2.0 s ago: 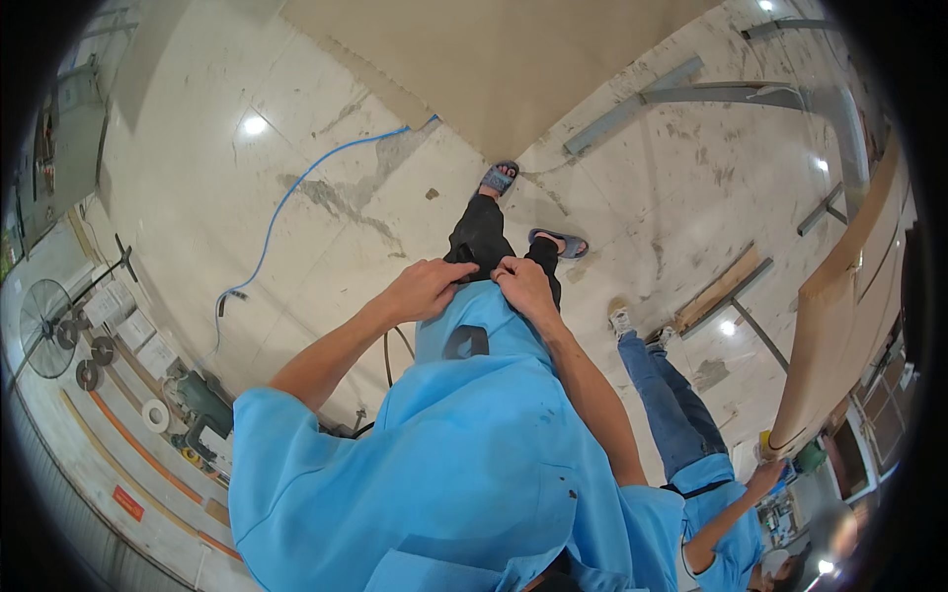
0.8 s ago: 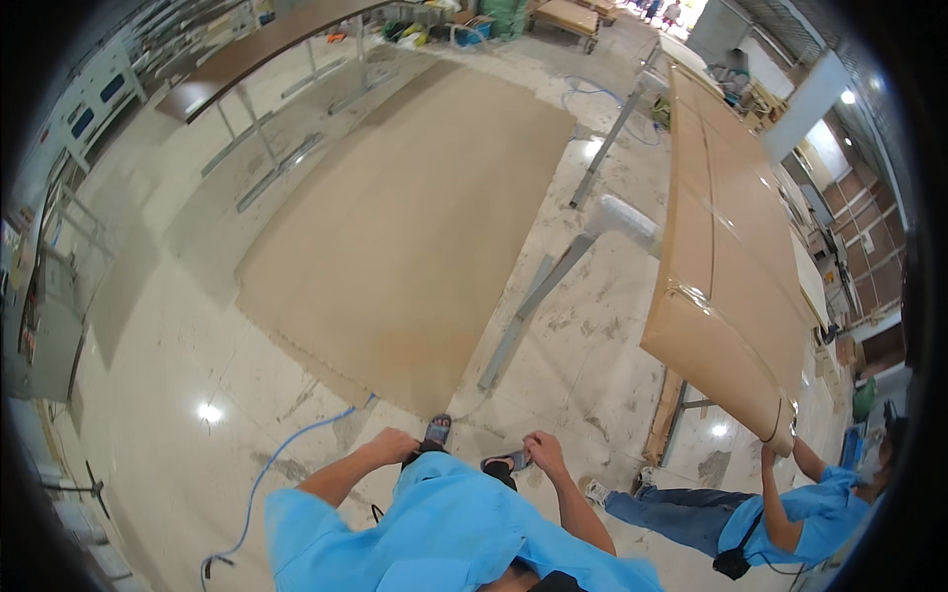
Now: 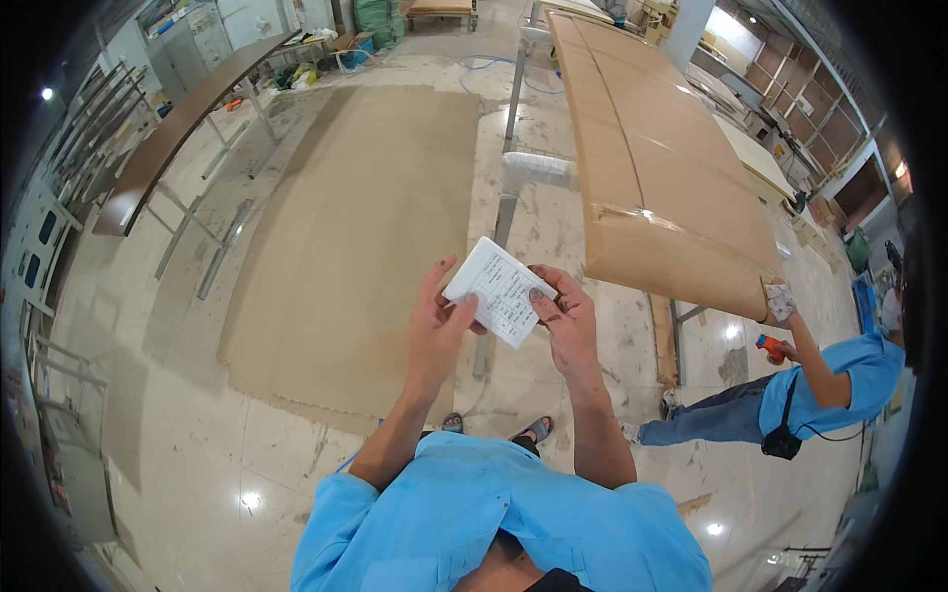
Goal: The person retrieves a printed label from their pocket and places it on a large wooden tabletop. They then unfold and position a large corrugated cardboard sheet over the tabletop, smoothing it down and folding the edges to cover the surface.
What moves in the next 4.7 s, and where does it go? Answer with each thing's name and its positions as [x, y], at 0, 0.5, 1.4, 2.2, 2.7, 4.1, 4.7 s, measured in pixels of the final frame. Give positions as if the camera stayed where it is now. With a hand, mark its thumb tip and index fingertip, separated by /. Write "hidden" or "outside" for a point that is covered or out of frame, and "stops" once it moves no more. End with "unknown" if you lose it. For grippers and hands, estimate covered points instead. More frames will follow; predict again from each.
strip of printed labels on backing paper: [499, 292] [525, 342] [521, 311] [532, 336] [525, 339] [578, 361] [600, 370]
left hand: [473, 300]/[457, 263] [486, 328]/[489, 316] [491, 330]/[503, 320] [484, 305]/[491, 297] [483, 322]/[499, 323] [548, 316]/[578, 330] [584, 368]/[595, 350]
right hand: [533, 292]/[529, 270] [533, 317]/[521, 289] [533, 310]/[543, 282] [555, 369]/[554, 350] [548, 367]/[548, 351] [647, 302]/[639, 314] [647, 308]/[638, 321]

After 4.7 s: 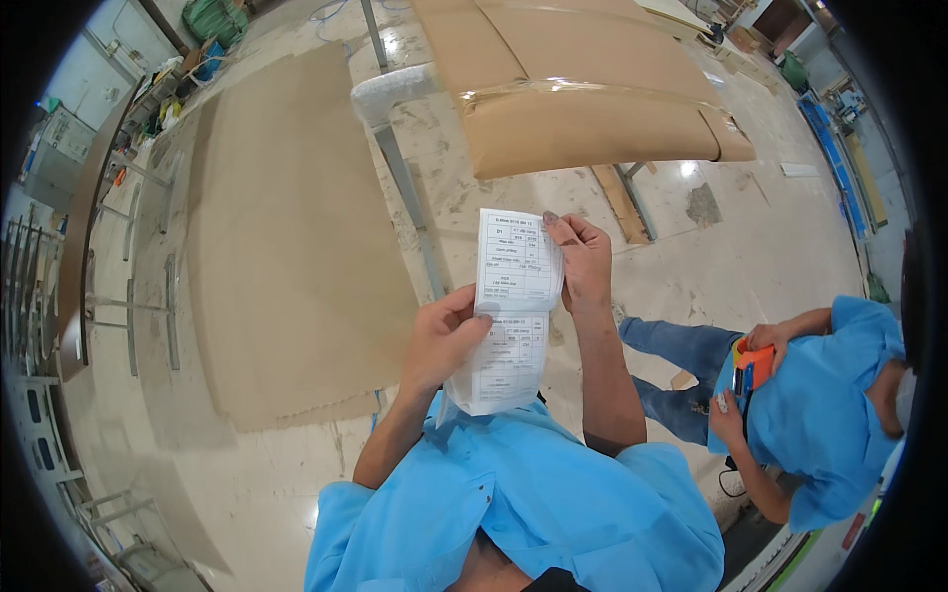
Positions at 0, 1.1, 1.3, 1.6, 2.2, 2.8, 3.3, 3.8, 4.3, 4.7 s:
strip of printed labels on backing paper: [511, 312] [557, 258] [582, 251] [613, 252] [656, 198] [657, 193] [673, 170] [684, 178] [680, 189] [685, 198]
white printed label: hidden hidden hidden hidden hidden hidden hidden [690, 151] [709, 149] [694, 120]
left hand: [487, 321]/[497, 289] [540, 297]/[535, 247] [563, 285]/[569, 232] [587, 257]/[587, 208] [645, 211]/[647, 182] [652, 199]/[647, 197] [677, 163]/[674, 159] [684, 164]/[678, 158] [666, 202]/[650, 167] [674, 185]/[674, 190]
right hand: [547, 213]/[541, 233] [558, 298]/[564, 289] [581, 290]/[586, 276] [645, 255]/[652, 245] [676, 221]/[664, 212] [669, 203]/[666, 190] [685, 166]/[685, 147] [700, 154]/[694, 148] [727, 137]/[720, 136] [719, 145]/[713, 134]

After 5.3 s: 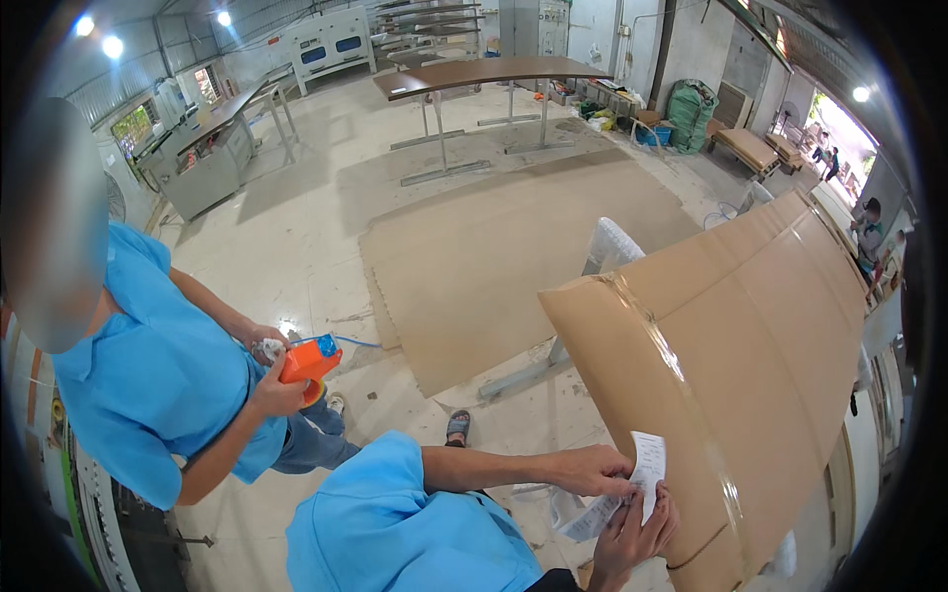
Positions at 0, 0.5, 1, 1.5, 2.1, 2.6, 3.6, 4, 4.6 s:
strip of printed labels on backing paper: [584, 517] [535, 515] [564, 500] [569, 500] [579, 495] [563, 477] [528, 439] [515, 457] [429, 403]
white printed label: [647, 471] [638, 513] [645, 489] [649, 486] [655, 474] [654, 481] stops
left hand: [628, 491]/[635, 485] [587, 518]/[593, 511] [610, 481]/[597, 484] [611, 483]/[603, 483] [604, 477]/[607, 472] [541, 444]/[535, 440] [520, 447]/[519, 414] [492, 450]/[491, 416] [419, 398]/[425, 385]
right hand: [636, 506]/[648, 492] [636, 533]/[638, 521] [639, 501]/[635, 500] [648, 493]/[639, 512] [618, 480]/[651, 467] [604, 488]/[614, 476] [558, 461]/[546, 448] [517, 456]/[524, 446] [435, 389]/[437, 387]

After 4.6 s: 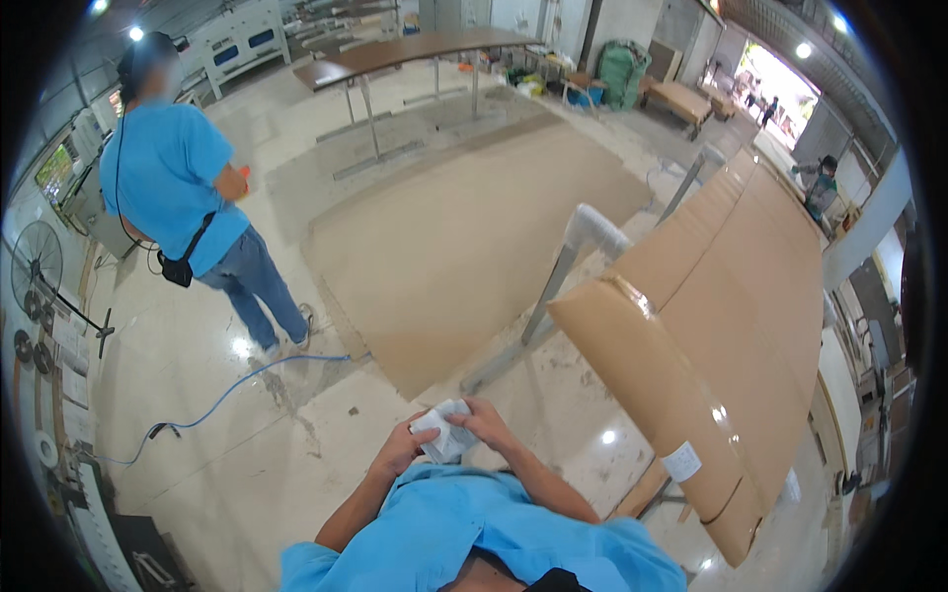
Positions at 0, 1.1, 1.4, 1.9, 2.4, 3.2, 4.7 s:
large corrugated cardboard sheet: [459, 237] [459, 237] [459, 237] [420, 317] [426, 214] [403, 174] [396, 93]
left hand: [436, 428]/[434, 411] [368, 437]/[369, 437] [369, 435]/[369, 446] [405, 356]/[402, 362] [375, 353]/[374, 360] [288, 314]/[290, 322] [283, 145]/[282, 149]
right hand: [448, 414]/[447, 409] [438, 371]/[437, 374] [448, 375]/[447, 381] [450, 384]/[452, 389] [443, 282]/[442, 285] [460, 150]/[456, 157] [406, 99]/[415, 106]

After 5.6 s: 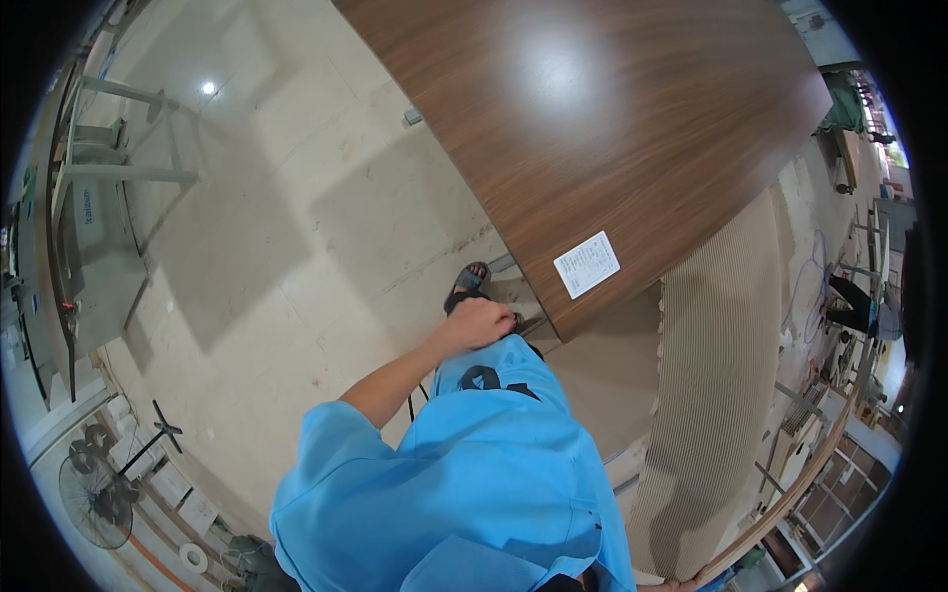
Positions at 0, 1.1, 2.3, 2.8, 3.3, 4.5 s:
large corrugated cardboard sheet: [714, 377] [708, 391] [731, 434] [715, 420] [706, 409] [668, 449]
left hand: [509, 326]/[507, 325] [680, 342]/[675, 352] [860, 411]/[860, 392] [845, 361]/[853, 320] [808, 299]/[809, 265] [598, 496]/[608, 461]
right hand: [707, 551]/[705, 543] [631, 584]/[633, 572] [599, 544]/[604, 526] [590, 545]/[595, 527] [585, 553]/[590, 534] [579, 562]/[587, 540]

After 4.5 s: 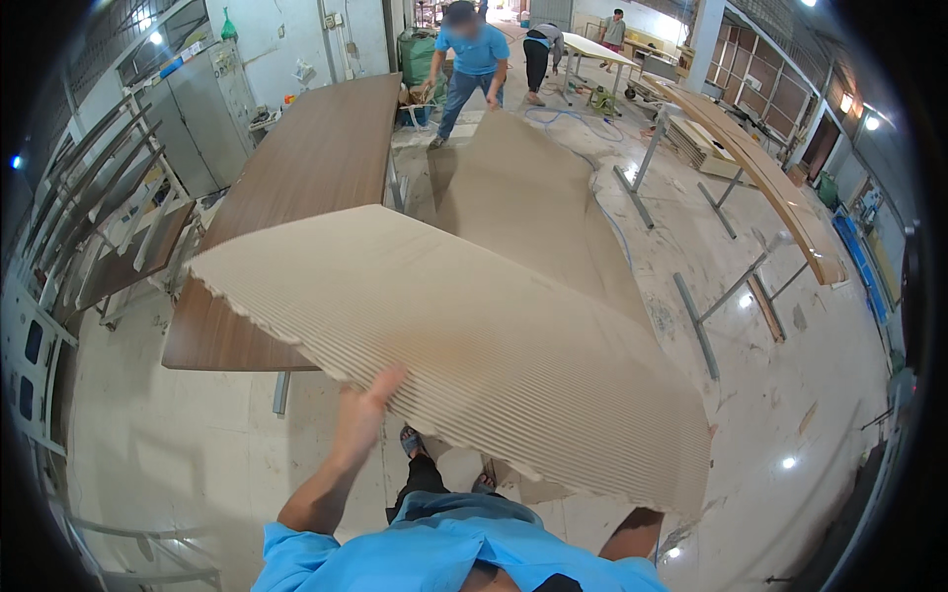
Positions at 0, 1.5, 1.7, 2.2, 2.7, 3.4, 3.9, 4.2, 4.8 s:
large corrugated cardboard sheet: [489, 303] [521, 244] [515, 230] [510, 231] [498, 261] [484, 252] [485, 265] [485, 278] [473, 290]
large brown wooden tabletop: [304, 185] [304, 185] [286, 181] [288, 178] [306, 177] [303, 184] [289, 212] [278, 221] [273, 223]
left hand: [398, 370]/[393, 358] [316, 389]/[338, 392] [334, 373]/[358, 374] [321, 354]/[344, 347] [288, 331]/[307, 334] [315, 343]/[338, 342] [335, 350]/[353, 351] [332, 351]/[347, 352] [281, 352]/[305, 347]
right hand: [706, 414]/[687, 403] [652, 385]/[650, 379] [659, 364]/[658, 359] [662, 361]/[663, 355] [583, 426]/[590, 412] [465, 473]/[467, 466] [448, 486]/[454, 481] [450, 477]/[454, 469] [453, 477]/[457, 471]

